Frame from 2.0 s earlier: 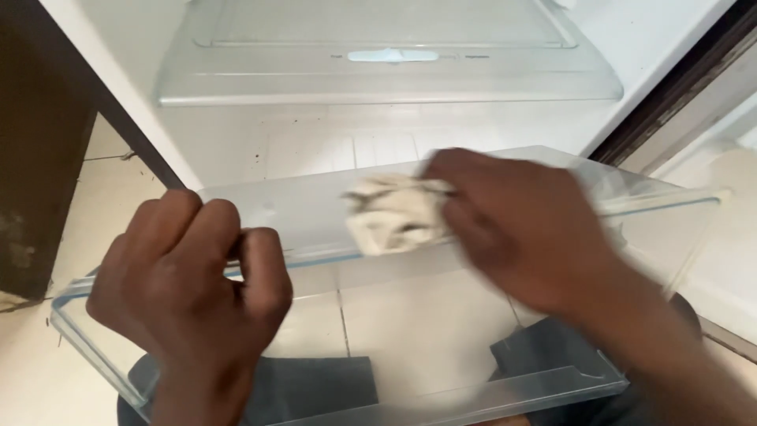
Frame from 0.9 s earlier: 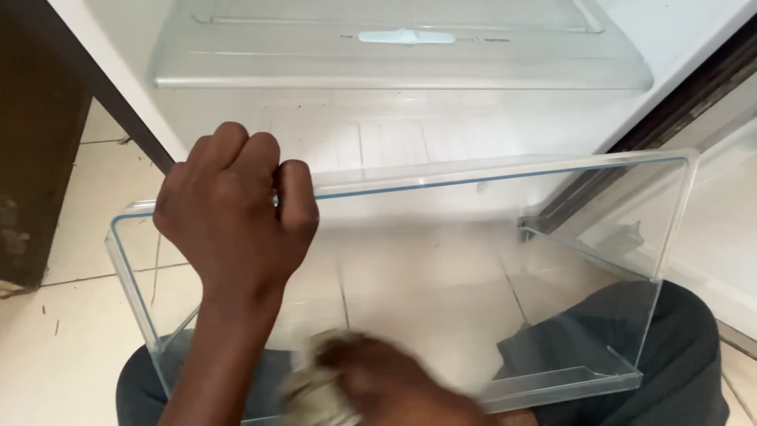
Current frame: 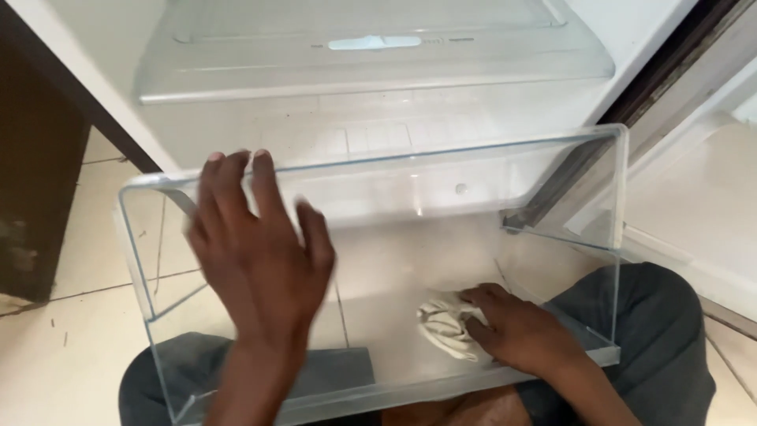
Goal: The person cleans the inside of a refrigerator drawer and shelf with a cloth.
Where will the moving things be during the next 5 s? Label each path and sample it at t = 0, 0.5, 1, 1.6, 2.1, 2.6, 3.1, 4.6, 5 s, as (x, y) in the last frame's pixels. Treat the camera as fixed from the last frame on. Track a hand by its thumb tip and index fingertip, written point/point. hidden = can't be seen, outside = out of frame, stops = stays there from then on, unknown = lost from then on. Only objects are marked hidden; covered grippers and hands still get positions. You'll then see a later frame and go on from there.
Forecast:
crumpled beige cloth: (448, 327) (498, 344) (312, 316) (370, 295) (326, 194) (359, 220) (416, 218) (431, 275) (314, 262)
clear plastic crisper drawer: (384, 270) (379, 270) (379, 270) (380, 269) (364, 268) (364, 266) (368, 263) (367, 276) (361, 277)
left hand: (297, 201)/(266, 171) (475, 347)/(479, 310) (306, 323)/(290, 328) (358, 311)/(345, 293) (335, 200)/(316, 206) (344, 233)/(330, 235) (397, 244)/(391, 221) (412, 275)/(425, 251) (301, 290)/(297, 260)
right hand: (472, 322)/(470, 294) (482, 307)/(466, 278) (468, 312)/(462, 296) (451, 253)/(471, 203) (443, 292)/(462, 210) (442, 292)/(461, 209) (443, 294)/(462, 211) (496, 302)/(495, 294) (463, 369)/(448, 337)

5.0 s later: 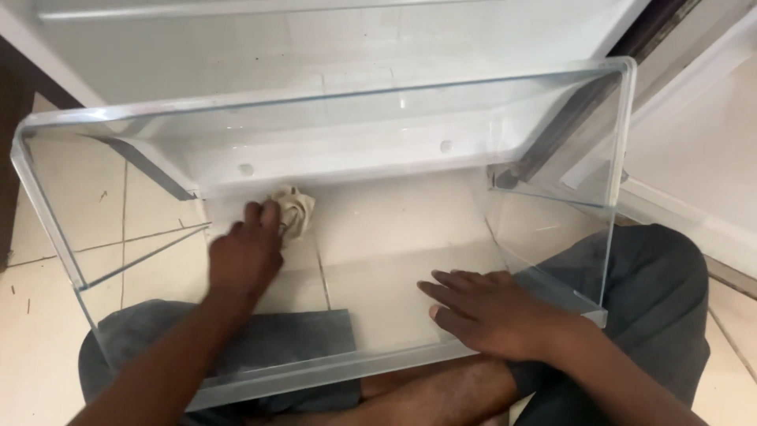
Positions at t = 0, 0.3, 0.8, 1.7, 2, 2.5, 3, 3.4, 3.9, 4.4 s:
crumpled beige cloth: (290, 212) (320, 238) (256, 183) (270, 252) (258, 173) (280, 209) (302, 246) (343, 237) (308, 256) (380, 194)
clear plastic crisper drawer: (341, 227) (353, 226) (345, 226) (343, 232) (344, 231) (357, 237) (374, 230) (373, 229) (388, 230) (383, 233)
left hand: (277, 241)/(271, 210) (298, 254)/(302, 231) (235, 207)/(230, 180) (252, 243)/(248, 229) (243, 198)/(243, 183) (260, 253)/(240, 237) (244, 195)/(235, 146) (249, 186)/(245, 161) (258, 186)/(243, 159) (268, 192)/(245, 159)
right hand: (441, 319)/(429, 287) (443, 313)/(429, 285) (422, 256)/(430, 182) (421, 257)/(434, 188) (420, 255)/(433, 186) (417, 256)/(433, 189) (315, 272)/(315, 207) (371, 250)/(335, 216) (332, 251)/(296, 239) (405, 210)/(387, 173)

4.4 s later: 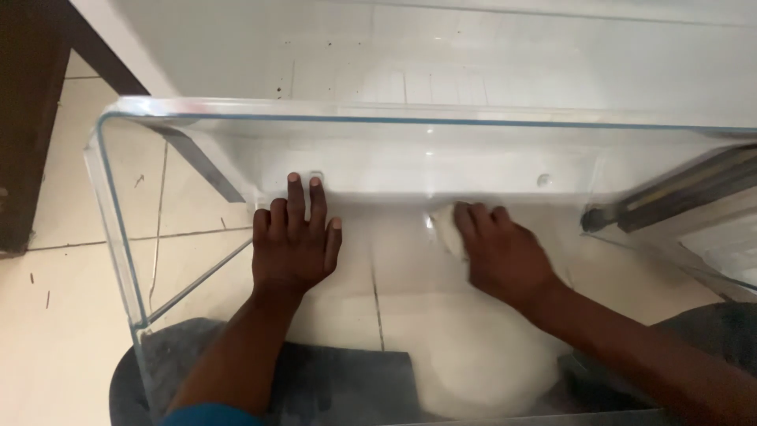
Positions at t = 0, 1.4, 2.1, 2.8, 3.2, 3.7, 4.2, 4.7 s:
crumpled beige cloth: (450, 232) (576, 329) (478, 341) (649, 155) (480, 35) (727, 77) (665, 73) (509, 106)
clear plastic crisper drawer: (438, 270) (437, 267) (434, 260) (518, 180) (498, 109) (463, 107) (475, 76) (484, 92)
left hand: (331, 217)/(313, 179) (330, 220)/(313, 183) (375, 421)/(377, 328) (435, 238)/(439, 154) (430, 125)/(419, 63) (445, 121)/(446, 33) (404, 87)/(409, 31) (509, 207)/(560, 75)
right hand: (476, 254)/(461, 211) (563, 343)/(578, 307) (488, 371)/(482, 311) (645, 199)/(674, 166) (487, 79)/(525, 13) (699, 118)/outside (633, 87)/(723, 86) (528, 153)/(519, 106)

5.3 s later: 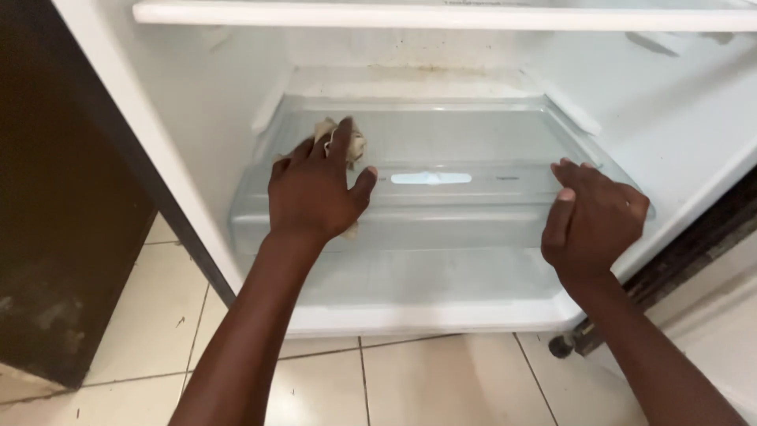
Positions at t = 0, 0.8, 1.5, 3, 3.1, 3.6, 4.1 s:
crumpled beige cloth: (339, 144) (283, 147) (298, 163) (482, 235) (449, 239) (543, 186) (544, 198)
left hand: (365, 173)/(347, 121) (305, 163)/(297, 131) (324, 188)/(310, 148) (452, 256)/(439, 222) (417, 258)/(404, 230) (507, 189)/(511, 159) (532, 169)/(523, 141)
right hand: (568, 183)/(556, 172) (534, 172)/(538, 146) (540, 170)/(541, 150) (538, 164)/(543, 165) (538, 165)/(543, 166) (537, 172)/(544, 164) (576, 141)/(555, 149)

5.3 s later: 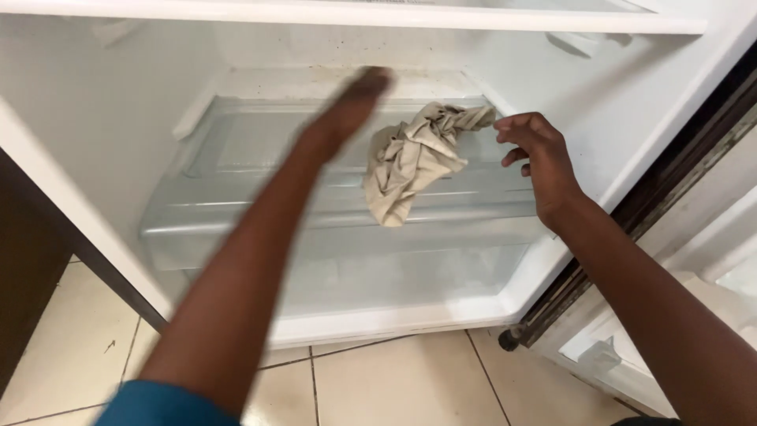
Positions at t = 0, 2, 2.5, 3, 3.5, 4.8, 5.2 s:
crumpled beige cloth: (416, 157) (433, 230) (437, 192) (445, 187) (425, 213) (326, 201) (321, 179)
left hand: (380, 93)/(372, 83) (317, 363)/(300, 314) unknown
right hand: (508, 132)/(500, 130) (446, 191)/(438, 160) (450, 159)/(456, 136) (461, 160)/(457, 144) (434, 177)/(439, 158) (329, 166)/(335, 135) (449, 167)/(455, 143)

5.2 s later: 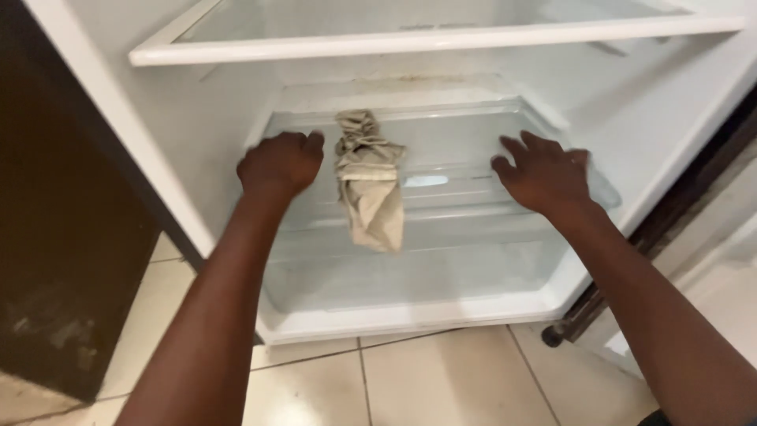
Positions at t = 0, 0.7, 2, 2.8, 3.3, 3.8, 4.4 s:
crumpled beige cloth: (370, 180) (276, 197) (431, 169) (455, 150) (339, 174) (451, 193) (296, 199)
left hand: (326, 139)/(314, 144) (312, 146)/(303, 126) (450, 139)/(443, 115) (472, 128)/(459, 104) (367, 137)/(351, 112) (479, 157)/(456, 129) (312, 151)/(300, 131)
right hand: (492, 164)/(496, 141) (542, 156)/(531, 139) (548, 155)/(547, 133) (548, 153)/(549, 137) (553, 151)/(554, 140) (549, 149)/(551, 141) (546, 147)/(547, 141)

